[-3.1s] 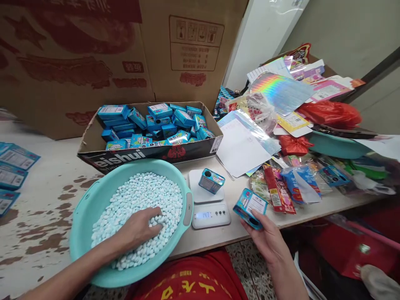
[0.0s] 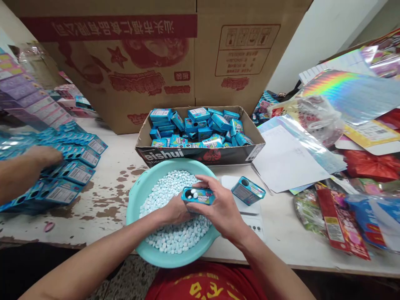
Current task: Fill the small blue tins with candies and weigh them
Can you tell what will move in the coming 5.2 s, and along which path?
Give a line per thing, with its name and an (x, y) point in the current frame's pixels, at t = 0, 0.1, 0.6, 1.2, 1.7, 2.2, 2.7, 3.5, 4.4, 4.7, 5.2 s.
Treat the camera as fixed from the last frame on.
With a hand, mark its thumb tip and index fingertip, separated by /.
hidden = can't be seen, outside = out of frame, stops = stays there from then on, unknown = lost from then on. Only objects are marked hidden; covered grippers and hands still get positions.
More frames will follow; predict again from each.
small blue tin: (248, 191) (248, 191) (248, 191) (248, 191) (248, 191) (248, 191) (248, 191) (248, 191) (207, 197) (199, 203) (245, 191)
small blue tin: (198, 196) (199, 194) (187, 201) (190, 198) (188, 200) (189, 204) (205, 203) (300, 228) (305, 230) stops
right hand: (191, 202)/(194, 177) (193, 200)/(196, 176) (186, 208)/(184, 184) (184, 207)/(182, 179) (183, 205)/(182, 178) (183, 207)/(182, 184) (197, 209)/(203, 182) (296, 221)/(309, 215) (210, 204)/(214, 191) (194, 209)/(198, 197) (245, 195)/(251, 186)

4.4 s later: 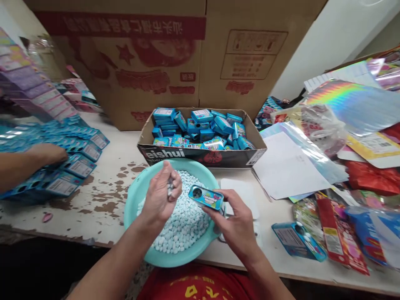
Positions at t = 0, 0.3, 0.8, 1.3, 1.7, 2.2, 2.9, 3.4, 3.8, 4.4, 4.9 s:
small blue tin: (206, 198) (198, 204) (244, 195) (245, 194) (245, 194) (245, 194) (251, 193) (120, 156) (120, 177) stops
small blue tin: (299, 240) (299, 240) (299, 240) (299, 240) (299, 240) (299, 240) (303, 237) (281, 219) (260, 210) (232, 205) (252, 194)
left hand: (172, 161)/(174, 178) (183, 164)/(184, 184) (189, 196)/(188, 189) (187, 212)/(188, 204) (185, 218)/(189, 211) (183, 221)/(182, 228) (250, 194)/(255, 187) (130, 156)/(120, 157) (168, 178)/(167, 170) (226, 191)/(228, 176) (206, 201)/(208, 184)
right hand: (209, 205)/(214, 193) (193, 210)/(197, 198) (244, 200)/(252, 191) (275, 217)/(283, 210) (327, 253)/(337, 252) (328, 254)/(337, 255) (300, 236)/(308, 237) (278, 221)/(284, 216) (257, 212)/(263, 205) (224, 205)/(227, 195) (247, 197)/(256, 190)

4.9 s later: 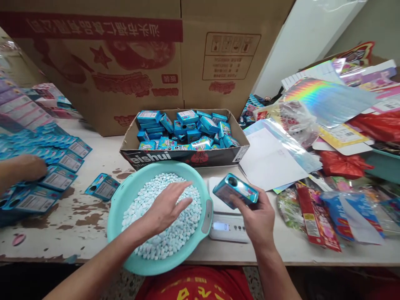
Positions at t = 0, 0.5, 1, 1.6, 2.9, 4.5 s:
small blue tin: (236, 192) (235, 193) (235, 193) (235, 193) (84, 153) (97, 173)
small blue tin: hidden hidden hidden hidden (223, 134) (236, 175)
left hand: (191, 203)/(194, 186) (186, 230)/(189, 221) (181, 228)/(183, 235) (181, 223)/(181, 229) (90, 155)/(81, 155) unknown
right hand: (230, 195)/(239, 187) (249, 197)/(260, 186) (273, 218)/(277, 215) (252, 206)/(257, 200) (217, 139)/(224, 135) (237, 181)/(246, 166)

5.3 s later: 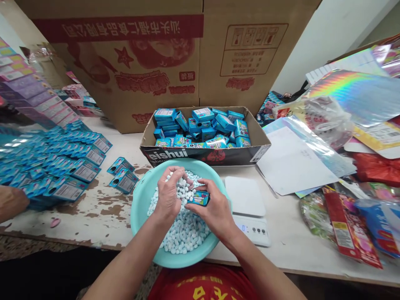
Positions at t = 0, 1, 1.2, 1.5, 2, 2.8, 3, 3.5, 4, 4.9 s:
small blue tin: (198, 198) (199, 200) (198, 198) (207, 194) (210, 191) (195, 201) (195, 200) (198, 201) (196, 203) (203, 204)
left hand: (184, 169)/(180, 172) (192, 172)/(190, 172) (192, 172)/(193, 176) (189, 180)/(189, 180) unknown
right hand: (187, 207)/(194, 184) (187, 206)/(198, 183) (188, 207)/(200, 182) (198, 203)/(210, 179) (201, 197)/(210, 178) (183, 212)/(193, 183) (183, 214)/(193, 184) (186, 210)/(196, 184) (184, 211)/(192, 188) (194, 212)/(205, 189)

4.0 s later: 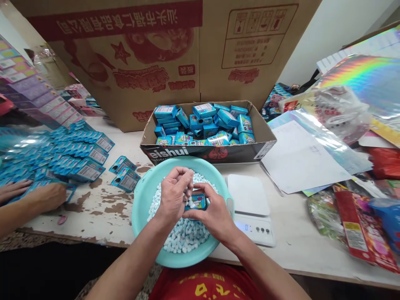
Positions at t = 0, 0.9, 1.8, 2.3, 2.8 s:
small blue tin: (196, 202) (203, 203) (256, 185) stops
left hand: (192, 168)/(188, 174) (179, 168)/(177, 172) (217, 144)/(221, 137) (221, 146)/(223, 136) (234, 124)/(228, 112)
right hand: (184, 210)/(192, 186) (194, 211)/(206, 187) (268, 186)/(280, 176) (305, 204)/(309, 199) (311, 219)/(312, 213)

